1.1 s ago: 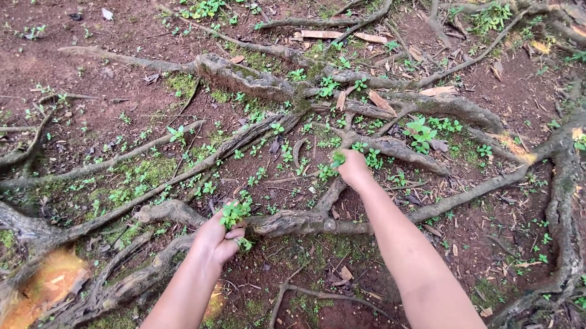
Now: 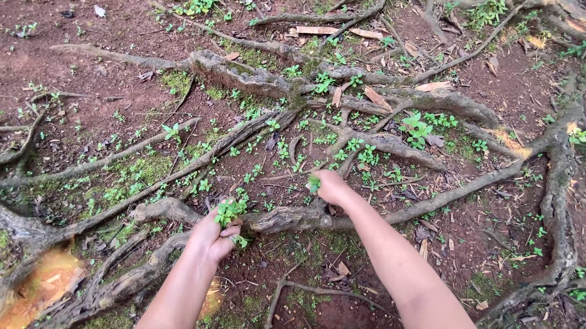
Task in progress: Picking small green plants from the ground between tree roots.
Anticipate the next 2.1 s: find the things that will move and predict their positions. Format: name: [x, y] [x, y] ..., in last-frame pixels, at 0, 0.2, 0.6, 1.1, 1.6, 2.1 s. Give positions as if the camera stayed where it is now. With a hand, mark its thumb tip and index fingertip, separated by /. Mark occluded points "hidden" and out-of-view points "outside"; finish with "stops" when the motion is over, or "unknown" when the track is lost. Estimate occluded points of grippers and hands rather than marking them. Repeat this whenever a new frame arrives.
large bunch of green seedlings: [231, 211] [230, 210] [229, 207] [220, 212] [201, 220] [201, 219]
small bunch of green seedlings: [313, 184] [307, 190] [295, 182] [283, 180] [257, 194] [258, 194]
left hand: [225, 207]/[232, 200] [225, 206]/[232, 198] [227, 203]/[237, 196] [216, 206]/[222, 202] [199, 212]/[202, 211] [198, 213]/[201, 210]
right hand: [320, 189]/[308, 174] [312, 197]/[312, 197] [293, 192]/[289, 186] [277, 194]/[278, 188] [263, 207]/[267, 200] [252, 205]/[260, 201]

